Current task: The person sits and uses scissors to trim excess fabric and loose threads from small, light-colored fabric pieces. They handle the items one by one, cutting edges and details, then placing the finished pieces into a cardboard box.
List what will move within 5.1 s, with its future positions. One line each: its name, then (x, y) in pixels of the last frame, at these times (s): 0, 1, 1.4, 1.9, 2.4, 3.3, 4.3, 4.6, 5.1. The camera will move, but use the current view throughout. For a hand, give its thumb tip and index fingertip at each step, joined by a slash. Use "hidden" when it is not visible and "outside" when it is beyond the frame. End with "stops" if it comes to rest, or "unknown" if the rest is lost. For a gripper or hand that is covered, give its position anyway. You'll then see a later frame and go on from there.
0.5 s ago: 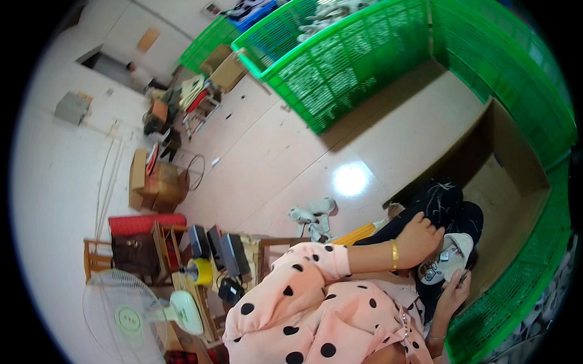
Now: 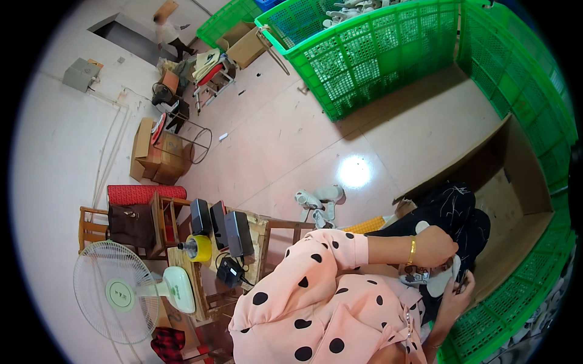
white shoe upper with cartoon print: (430, 275) (428, 279) (422, 275) (414, 279) (415, 275) (418, 274) (410, 283) (411, 284) (418, 277)
small thread scissors: (461, 280) (457, 271) (451, 278) (446, 272) (446, 271) (446, 271) (440, 271) (444, 283) (449, 287)
left hand: (443, 260)/(443, 253) (446, 273)/(447, 266) (436, 266)/(443, 265) (430, 272)/(435, 268) (421, 264)/(424, 257) (422, 260)/(432, 259) (422, 275)/(425, 270) (423, 273)/(424, 269) (432, 271)/(434, 267)
right hand: (455, 279)/(464, 274) (453, 282)/(452, 286) (446, 276)/(447, 286) (442, 277)/(444, 282) (441, 272)/(445, 281) (442, 275)/(444, 283) (436, 280)/(440, 281) (440, 285)/(446, 289) (445, 294)/(455, 303)

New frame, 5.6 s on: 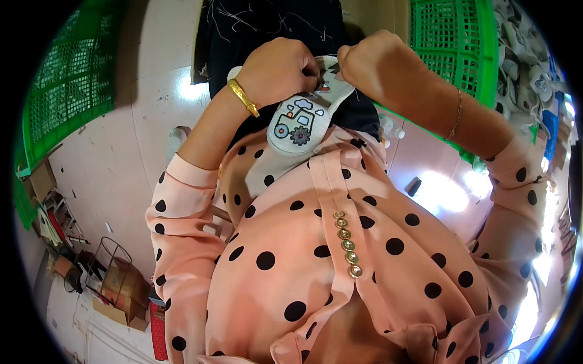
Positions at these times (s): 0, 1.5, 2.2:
white shoe upper with cartoon print: (310, 109) (314, 117) (332, 85)
small thread scissors: (335, 67) (329, 73) (366, 73)
left hand: (309, 84)/(309, 75) (310, 88)/(307, 82) (302, 47)/(312, 18)
right hand: (370, 72)/(371, 76) (346, 84)/(358, 78) (366, 85)/(377, 88)

